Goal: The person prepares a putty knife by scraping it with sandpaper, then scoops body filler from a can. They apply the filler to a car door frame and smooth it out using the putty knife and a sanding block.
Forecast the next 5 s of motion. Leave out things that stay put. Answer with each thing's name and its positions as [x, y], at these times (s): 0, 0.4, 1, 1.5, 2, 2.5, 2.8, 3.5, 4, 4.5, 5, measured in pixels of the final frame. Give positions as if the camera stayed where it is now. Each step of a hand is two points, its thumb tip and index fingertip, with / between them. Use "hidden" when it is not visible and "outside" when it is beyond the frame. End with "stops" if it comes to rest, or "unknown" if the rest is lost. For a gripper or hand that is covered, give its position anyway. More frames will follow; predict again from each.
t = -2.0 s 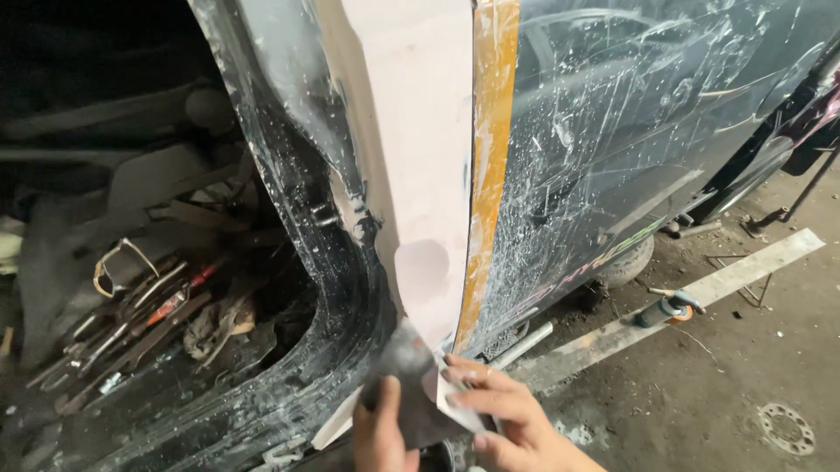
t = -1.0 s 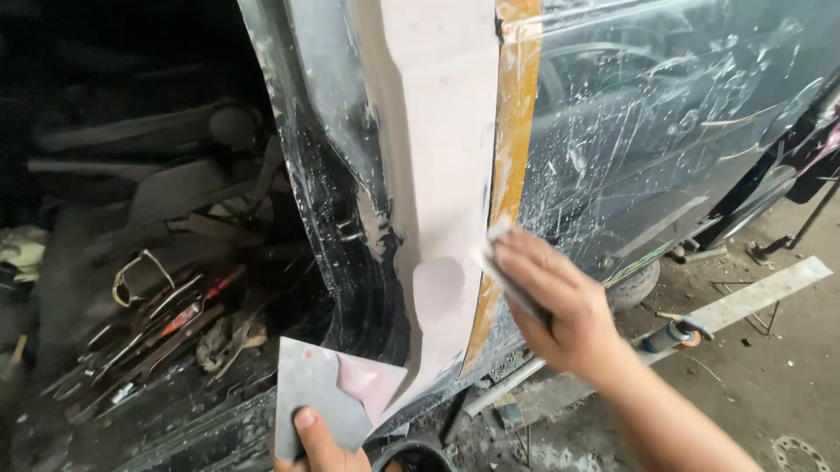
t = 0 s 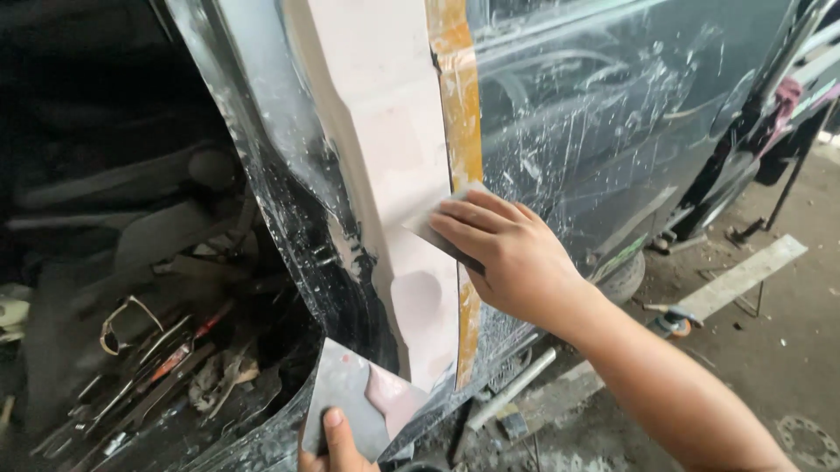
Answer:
metal plate with pink body filler: [357, 400] [352, 402] [347, 416] [344, 404] [359, 396] [374, 407] [365, 413] [380, 419] [384, 414] [396, 411] [395, 413]
flat metal filler spreader: [446, 226] [480, 193] [465, 161] [489, 242] [540, 250] [475, 277] [500, 307] [519, 295] [522, 300] [500, 325] [493, 315]
left hand: [333, 405]/[331, 388] [330, 407]/[325, 389] [320, 415]/[319, 399] [321, 413]/[315, 403] [330, 405]/[325, 389] [348, 413]/[348, 390] [342, 417]/[336, 393] [357, 425]/[347, 401] [363, 415]/[350, 394] [376, 413]/[363, 389] [378, 412]/[364, 385]
right hand: [467, 251]/[436, 216] [485, 228]/[465, 182] [480, 192]/[451, 148] [504, 256]/[488, 223] [540, 262]/[539, 222] [500, 308]/[481, 259] [506, 331]/[493, 285] [517, 315]/[514, 280] [522, 315]/[527, 285] [499, 343]/[506, 309] [489, 327]/[500, 296]

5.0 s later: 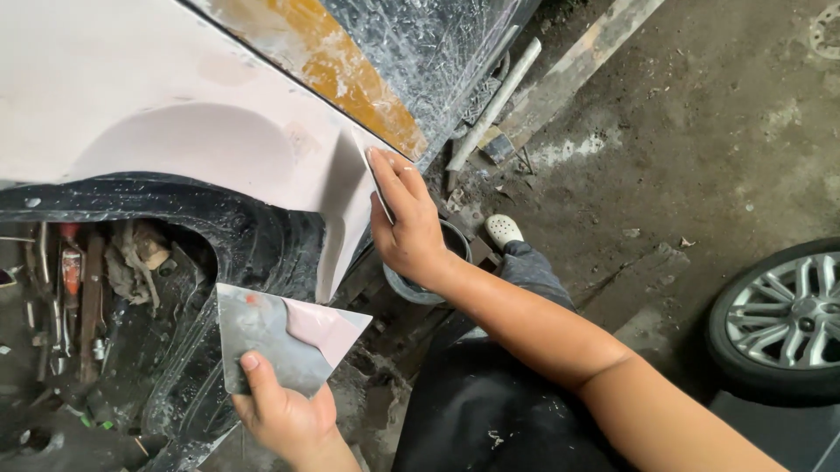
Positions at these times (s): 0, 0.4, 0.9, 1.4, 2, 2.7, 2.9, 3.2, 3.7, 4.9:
metal plate with pink body filler: [283, 338] [289, 338] [287, 344] [306, 340] [249, 340] [228, 347] [232, 346] [252, 337] [274, 332] [298, 344]
flat metal filler spreader: [374, 181] [368, 177] [388, 171] [387, 240] [346, 353] [325, 157] [341, 179] [331, 182] [312, 157] [345, 351]
left hand: [250, 355]/[238, 321] [258, 353]/[247, 318] [258, 357]/[247, 328] [272, 356]/[272, 317] [206, 361]/[222, 314] [196, 373]/[205, 337] [199, 370]/[209, 332] [214, 361]/[231, 323] [239, 351]/[252, 318] [291, 364]/[295, 335]
right hand: [378, 196]/[370, 153] [376, 202]/[368, 152] [398, 197]/[392, 146] [411, 251]/[368, 213] [381, 378]/[317, 351] [348, 204]/[288, 158] [353, 207]/[304, 166] [364, 227]/[304, 171] [335, 189]/[274, 151] [373, 412]/[325, 391]

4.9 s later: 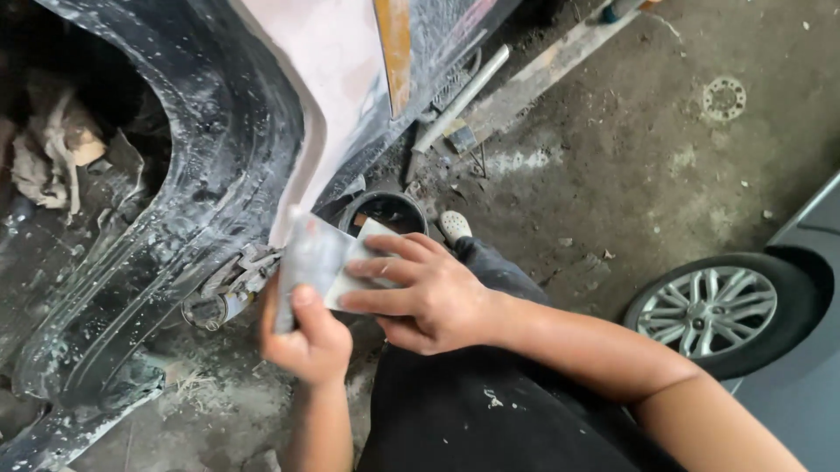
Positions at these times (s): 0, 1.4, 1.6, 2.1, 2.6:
metal plate with pink body filler: [312, 262] [329, 359] [347, 443] outside outside
flat metal filler spreader: [365, 266] [401, 367] [416, 435] outside outside
left hand: [308, 279]/[304, 256] outside outside outside outside
right hand: [389, 325]/[348, 301] [420, 346]/[365, 373] [433, 423]/[386, 456] outside outside

